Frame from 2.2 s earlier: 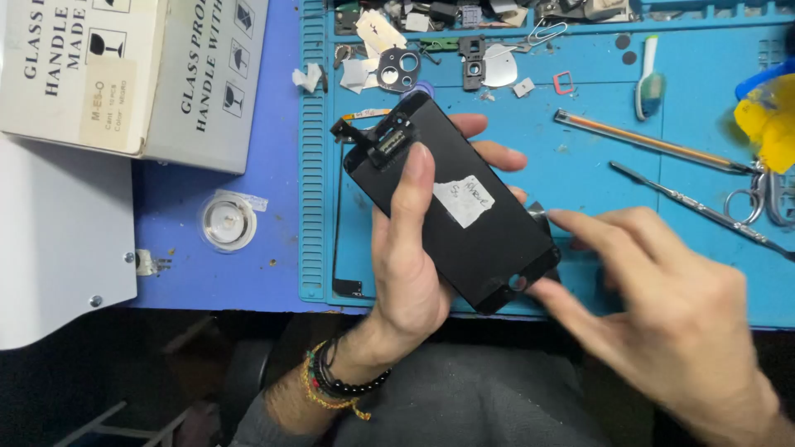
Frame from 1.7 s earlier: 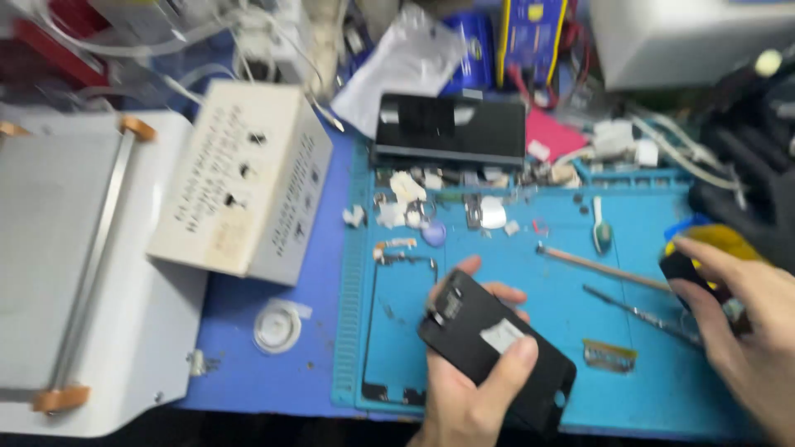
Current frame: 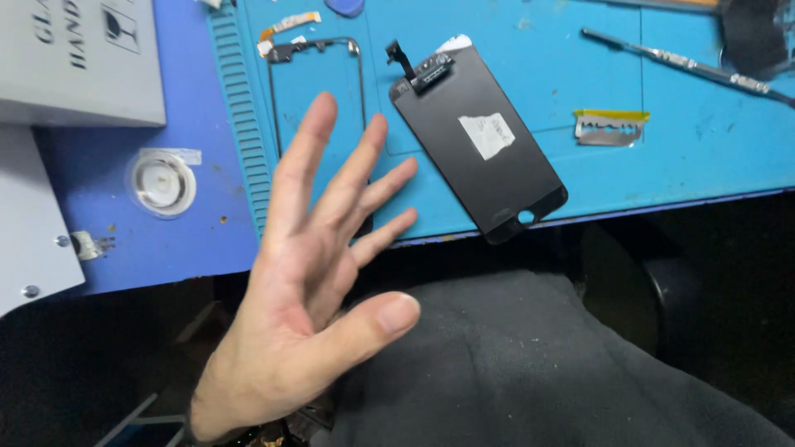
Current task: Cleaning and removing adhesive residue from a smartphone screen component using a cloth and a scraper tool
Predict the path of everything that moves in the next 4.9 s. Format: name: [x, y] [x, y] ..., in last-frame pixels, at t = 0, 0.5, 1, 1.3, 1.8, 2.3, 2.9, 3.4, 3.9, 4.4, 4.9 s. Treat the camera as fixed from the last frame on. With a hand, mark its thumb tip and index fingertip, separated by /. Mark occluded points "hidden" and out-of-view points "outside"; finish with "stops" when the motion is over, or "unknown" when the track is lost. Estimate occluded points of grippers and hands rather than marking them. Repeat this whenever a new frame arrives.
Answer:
black smartphone screen with white label: [478, 143] [478, 143] [478, 143] [478, 143] [478, 143] [478, 143] [447, 138] [431, 133] [434, 142] [434, 130] [439, 131]
beige cleaning cloth: hidden hidden [628, 363] [625, 341] [658, 326] [661, 250] [499, 154] [514, 156] [517, 161] stops
left hand: [408, 301]/[321, 106] [374, 290]/[375, 275] [601, 370]/[676, 317] [576, 343]/[615, 308] [649, 369]/[688, 388] [395, 109]/[360, 22] [403, 69]/[381, 56] [335, 81]/[353, 75] [378, 74]/[357, 87] [367, 65]/[350, 66] [397, 66]/[366, 78]

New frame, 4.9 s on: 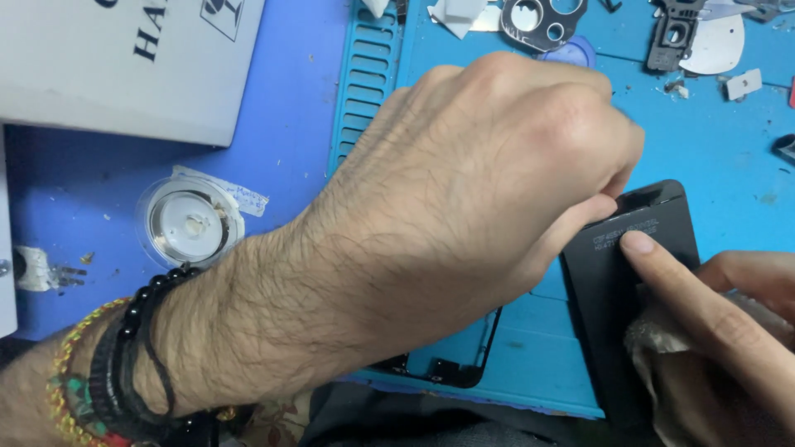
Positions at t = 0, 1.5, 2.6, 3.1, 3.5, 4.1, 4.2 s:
black smartphone screen with white label: [627, 298] [633, 292] [768, 294] outside outside outside outside
beige cleaning cloth: [677, 345] [686, 334] [793, 337] [793, 409] [794, 416] outside outside
left hand: [609, 196]/[558, 194] [637, 164]/[608, 198] unknown
right hand: [684, 320]/[633, 237] [675, 306]/[660, 239] outside [732, 382]/outside [720, 387]/outside [731, 378]/outside [741, 358]/outside

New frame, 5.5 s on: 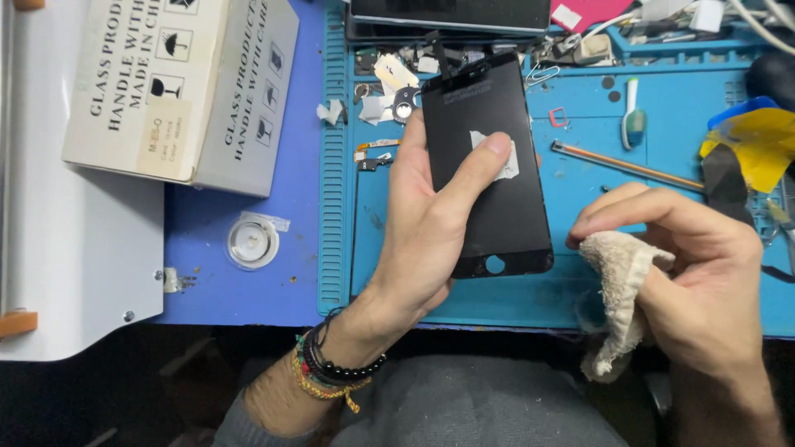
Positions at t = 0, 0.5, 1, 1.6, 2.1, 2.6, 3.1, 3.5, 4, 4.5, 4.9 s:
black smartphone screen with white label: [488, 168] [480, 156] [497, 181] [462, 175] [474, 183] [521, 233] [531, 247] [524, 238] [510, 221] [529, 236] [520, 226]
beige cleaning cloth: [617, 288] [590, 284] [587, 265] [563, 268] [566, 261] [599, 227] [611, 211] [606, 233] [611, 296] [620, 222] [608, 243]
left hand: [500, 139]/[489, 102] [504, 141]/[475, 105] [530, 161]/[496, 118] [485, 150]/[453, 112] [498, 156]/[466, 121] [547, 206]/[520, 164] [560, 223]/[534, 189] [560, 222]/[536, 183] [528, 188]/[511, 156] [551, 219]/[526, 189] [550, 212]/[520, 186]
right hand: [590, 234]/[588, 235] [556, 241]/[562, 247] [563, 213]/[571, 215] [557, 239]/[550, 231] [561, 226]/[551, 222] [584, 179]/[585, 180] [599, 165]/[599, 170] [597, 181]/[602, 185] [563, 260]/[580, 264] [582, 192]/[606, 204] [590, 196]/[603, 205]

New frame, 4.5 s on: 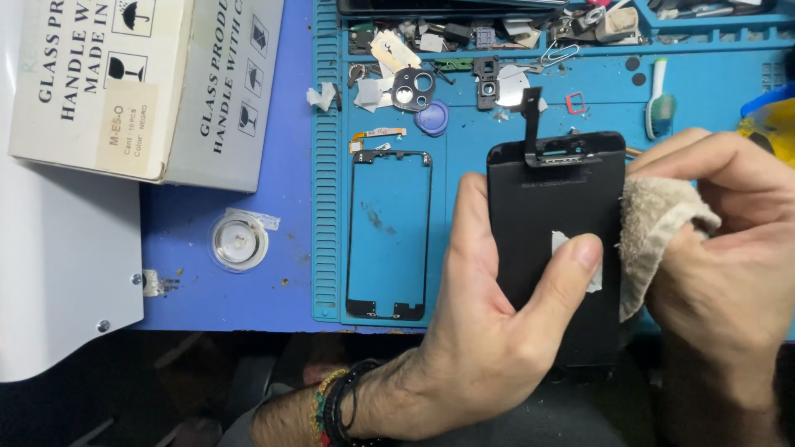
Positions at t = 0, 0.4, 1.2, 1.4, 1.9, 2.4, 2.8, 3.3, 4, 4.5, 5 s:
black smartphone screen with white label: [556, 252] [546, 240] [546, 248] [552, 255] [471, 166] [448, 204] [466, 228] [607, 335] [624, 290] [575, 273] [574, 256]
beige cleaning cloth: [652, 230] [636, 253] [632, 246] [640, 217] [639, 310] [597, 282] [606, 270] [761, 364] [698, 297] [717, 301] [731, 304]
left hand: [585, 234]/[552, 196] [583, 225]/[545, 192] [578, 223]/[544, 178] [580, 226]/[547, 178] [467, 133]/[413, 87] [455, 155]/[501, 116] [496, 196]/[475, 159] [424, 397]/[431, 373] [628, 348]/[606, 222] [591, 255]/[614, 236] [619, 293]/[607, 245]
right hand: [608, 195]/[637, 209] [616, 198]/[632, 210] [611, 203]/[618, 210] [607, 182]/[617, 187] [588, 261]/[596, 255] [564, 226]/[572, 234] [601, 193]/[587, 238] [742, 341]/[715, 348] [657, 286]/[656, 246] unknown

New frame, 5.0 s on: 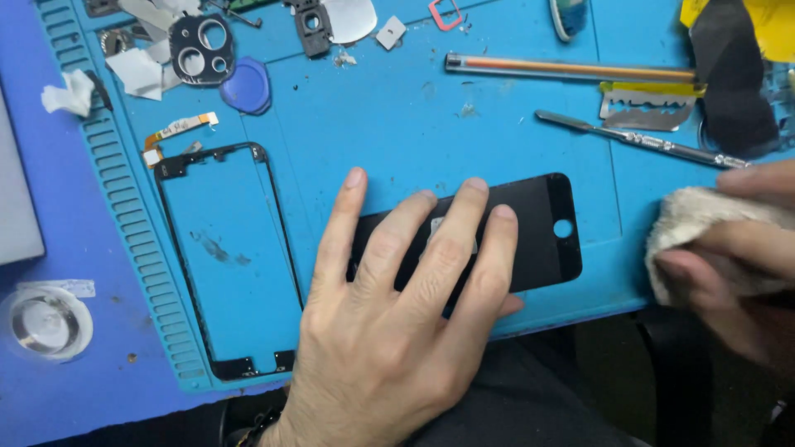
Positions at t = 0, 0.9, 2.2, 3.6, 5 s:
black smartphone screen with white label: [462, 242] [442, 265] [439, 256] [443, 257] [436, 257]
beige cleaning cloth: [702, 230] [600, 238] [568, 201] [572, 221] [587, 184]
left hand: [531, 285]/[505, 216] [535, 304]/[537, 274] [529, 263]/[517, 266] [534, 270]/[527, 269] [522, 263]/[511, 267]
right hand: [665, 271]/[688, 222] [629, 270]/[590, 221] [596, 260]/[558, 199] [608, 274]/[566, 214] [663, 214]/[578, 170]

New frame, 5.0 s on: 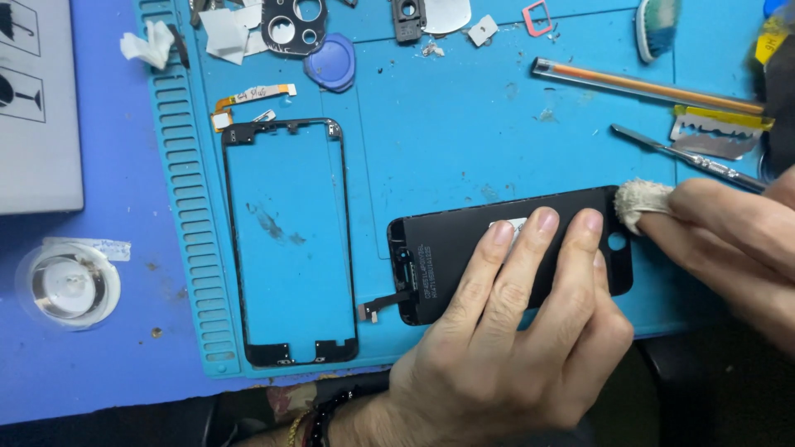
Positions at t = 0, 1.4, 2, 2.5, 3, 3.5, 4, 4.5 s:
black smartphone screen with white label: [509, 253] [511, 255] [514, 255] [515, 256] [513, 265] stops
beige cleaning cloth: [643, 202] [621, 190] [640, 255] [652, 334] [633, 278] [634, 286] [633, 293] [634, 280]
left hand: [610, 265]/[594, 269] [615, 264]/[597, 275] [612, 271]/[598, 278] [605, 275]/[603, 268] [602, 296]/[602, 273] [599, 293]/[600, 273] [585, 298]/[566, 321] [587, 292]/[568, 326]
right hand: [721, 239]/[637, 187] [701, 256]/[628, 183] [679, 317]/[638, 240] [700, 407]/[653, 326] [653, 326]/[631, 264] [661, 329]/[630, 264] [664, 340]/[627, 267] [666, 337]/[629, 258]

